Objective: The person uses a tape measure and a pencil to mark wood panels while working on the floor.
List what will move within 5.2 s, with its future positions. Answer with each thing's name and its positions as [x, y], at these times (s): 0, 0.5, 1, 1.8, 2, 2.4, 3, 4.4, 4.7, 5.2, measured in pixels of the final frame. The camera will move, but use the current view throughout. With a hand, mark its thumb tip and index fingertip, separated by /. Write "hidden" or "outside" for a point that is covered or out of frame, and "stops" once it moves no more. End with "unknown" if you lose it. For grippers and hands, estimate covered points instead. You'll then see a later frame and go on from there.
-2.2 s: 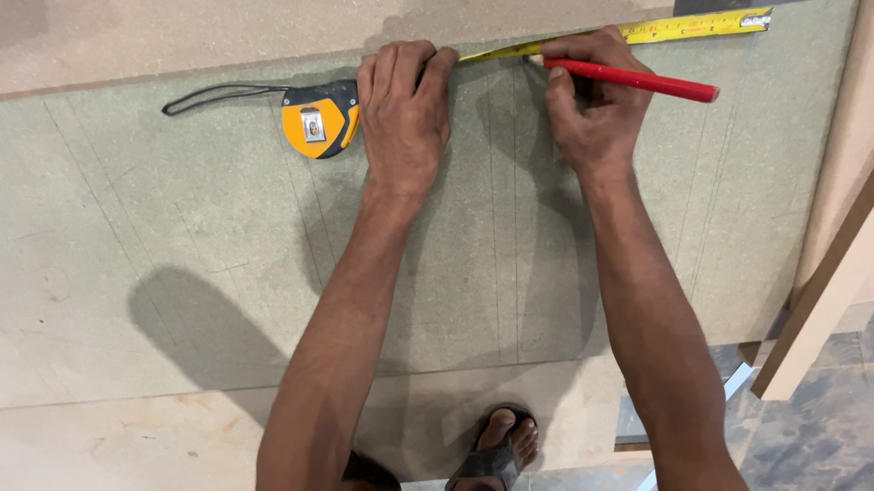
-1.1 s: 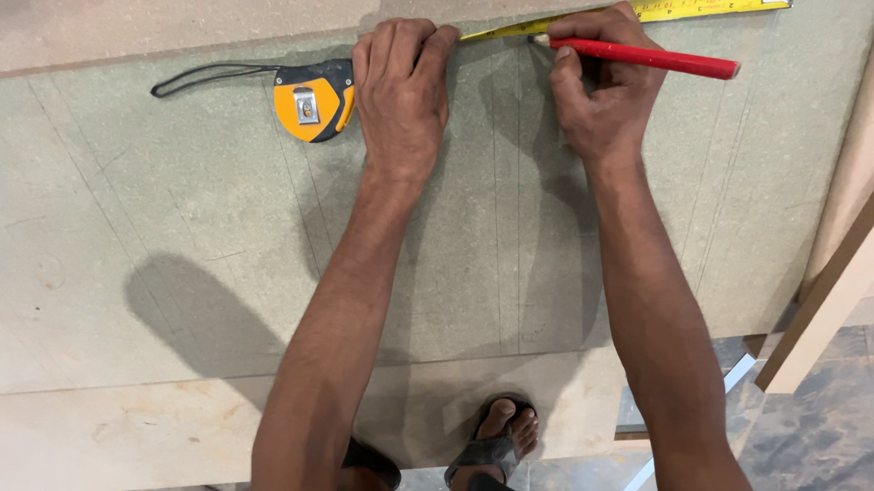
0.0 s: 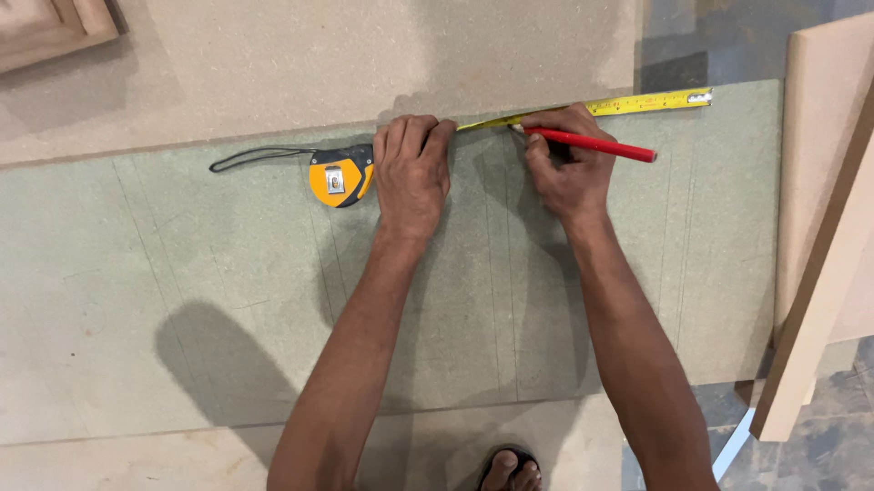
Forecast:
yellow and black tape measure: [340, 176] [340, 178] [340, 178] [342, 176] [336, 181] [319, 181] outside [107, 206] stops
red carpenter pencil: [584, 142] [585, 144] [588, 142] [606, 143] [544, 158] [508, 172] [381, 167] stops
left hand: [441, 144]/[450, 122] [442, 145]/[450, 123] [443, 142]/[450, 124] [444, 142]/[452, 123] [437, 144]/[445, 125] [342, 192]/[319, 148] [31, 223]/[0, 185] [220, 170]/[210, 162] stops
right hand: [536, 137]/[530, 125] [536, 137]/[529, 125] [537, 141]/[529, 133] [550, 135]/[543, 125] [539, 135]/[530, 117] [500, 156]/[489, 153] [375, 154]/[363, 151] [382, 148]/[367, 144] stops

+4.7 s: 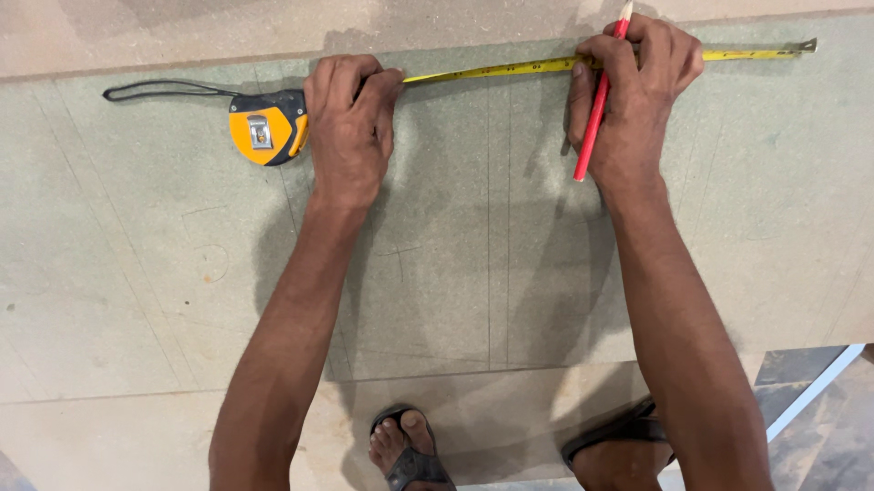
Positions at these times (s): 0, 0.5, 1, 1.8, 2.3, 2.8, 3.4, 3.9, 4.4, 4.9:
yellow and black tape measure: [268, 128] [269, 127] [269, 128] [267, 127] [268, 129] [268, 130] [268, 130] [271, 131] [308, 304] [338, 402]
red carpenter pencil: [602, 87] [602, 90] [587, 125] [642, 84] [642, 87] [639, 85] [642, 84] [597, 132] [556, 277] [557, 369]
left hand: [399, 87]/[398, 75] [398, 86]/[400, 76] [397, 87]/[399, 74] [398, 86]/[399, 75] [398, 85]/[399, 74] [397, 86]/[399, 75] [398, 87]/[399, 77] [392, 91]/[400, 82] [407, 277]/[414, 269] [425, 375]/[428, 364]
right hand: [594, 72]/[585, 60] [594, 72]/[584, 58] [574, 93]/[570, 66] [561, 84]/[560, 76] [559, 85]/[559, 78] [559, 83]/[556, 80] [560, 84]/[557, 79] [576, 84]/[569, 82] [545, 261]/[543, 253] [535, 351]/[537, 351]

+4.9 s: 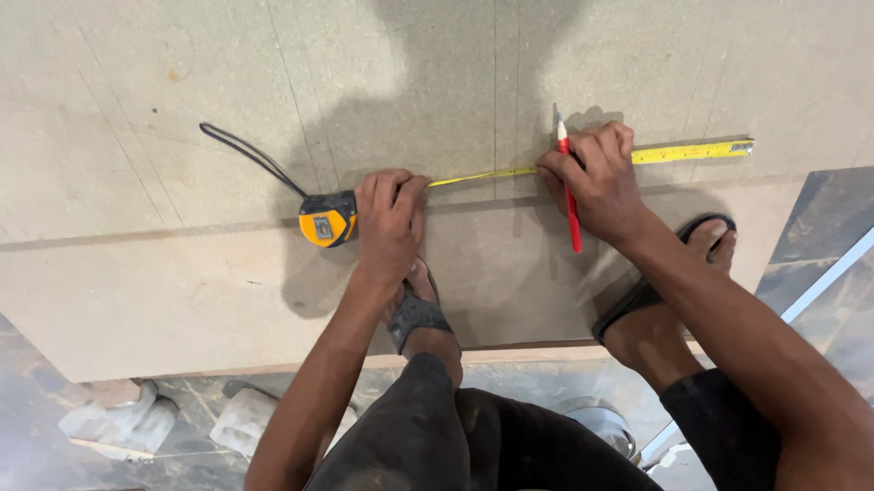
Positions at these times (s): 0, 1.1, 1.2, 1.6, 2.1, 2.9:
yellow and black tape measure: [328, 220] [331, 215] [330, 215] [332, 216] [331, 215] [330, 201]
right hand: [544, 170]/[546, 162] [545, 168]/[549, 162] [545, 168]/[549, 162] [546, 168]/[549, 161] [545, 168]/[549, 160] [565, 164]/[563, 145]

